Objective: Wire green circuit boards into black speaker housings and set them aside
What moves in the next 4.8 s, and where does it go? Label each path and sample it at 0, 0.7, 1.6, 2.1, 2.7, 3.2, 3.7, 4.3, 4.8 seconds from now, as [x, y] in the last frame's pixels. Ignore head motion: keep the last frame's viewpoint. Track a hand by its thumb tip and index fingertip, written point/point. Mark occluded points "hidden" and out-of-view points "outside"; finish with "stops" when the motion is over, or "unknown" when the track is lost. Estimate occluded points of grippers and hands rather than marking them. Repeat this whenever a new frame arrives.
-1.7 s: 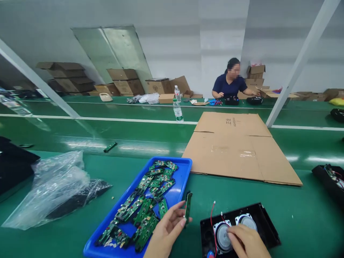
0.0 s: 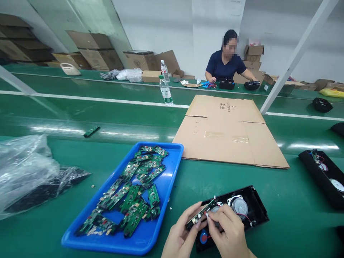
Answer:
green circuit board: [200, 214] hidden [184, 214] [199, 213] [214, 213] [215, 212] [217, 214] [218, 215] [216, 206]
black speaker housing: [231, 216] [231, 216] [228, 208] stops
right hand: [212, 214]/[207, 219] [214, 212]/[207, 218] [227, 227]/[226, 203] [225, 200]/[222, 205] [235, 204]/[228, 207] [227, 212]/[223, 220] [228, 212]/[223, 220] [226, 210]/[226, 224] [239, 225]/[232, 227]

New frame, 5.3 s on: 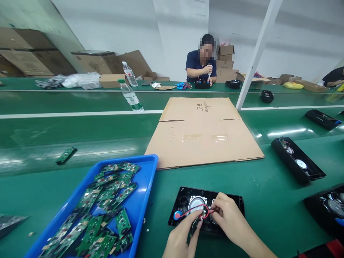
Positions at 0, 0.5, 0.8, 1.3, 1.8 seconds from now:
green circuit board: [196, 224] [196, 217] [198, 217] [198, 217] [198, 220]
right hand: [214, 212]/[210, 215] [211, 212]/[206, 219] [210, 213]/[211, 225] [213, 213]/[212, 224] [209, 214]/[206, 218]

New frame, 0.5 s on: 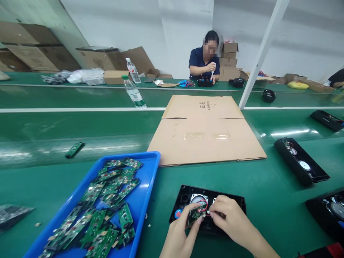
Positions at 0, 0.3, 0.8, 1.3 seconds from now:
right hand: [212, 211]/[207, 218] [211, 212]/[212, 224] [214, 211]/[213, 223] [210, 213]/[207, 217]

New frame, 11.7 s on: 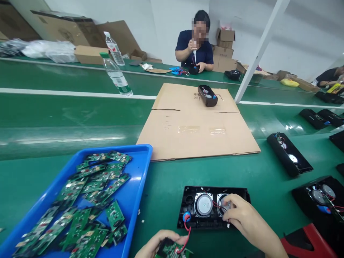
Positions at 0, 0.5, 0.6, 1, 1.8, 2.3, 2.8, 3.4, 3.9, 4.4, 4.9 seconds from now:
green circuit board: hidden hidden hidden [205, 216] hidden hidden [197, 222] [202, 209] [206, 209] [205, 209] [204, 212]
right hand: [230, 214]/[222, 224] [220, 213]/[217, 220] [219, 215]/[216, 222] [219, 212]/[215, 222] [210, 200]/[204, 203] [207, 186]/[203, 192] [220, 201]/[215, 205] [222, 208]/[220, 210] [218, 207]/[213, 214] [217, 210]/[211, 215] [217, 210]/[212, 218]

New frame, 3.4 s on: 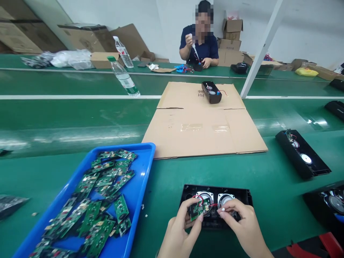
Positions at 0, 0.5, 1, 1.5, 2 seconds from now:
right hand: [221, 210]/[218, 212] [216, 209]/[211, 216] [215, 211]/[210, 216] [215, 212]/[211, 219] [215, 211]/[212, 216]

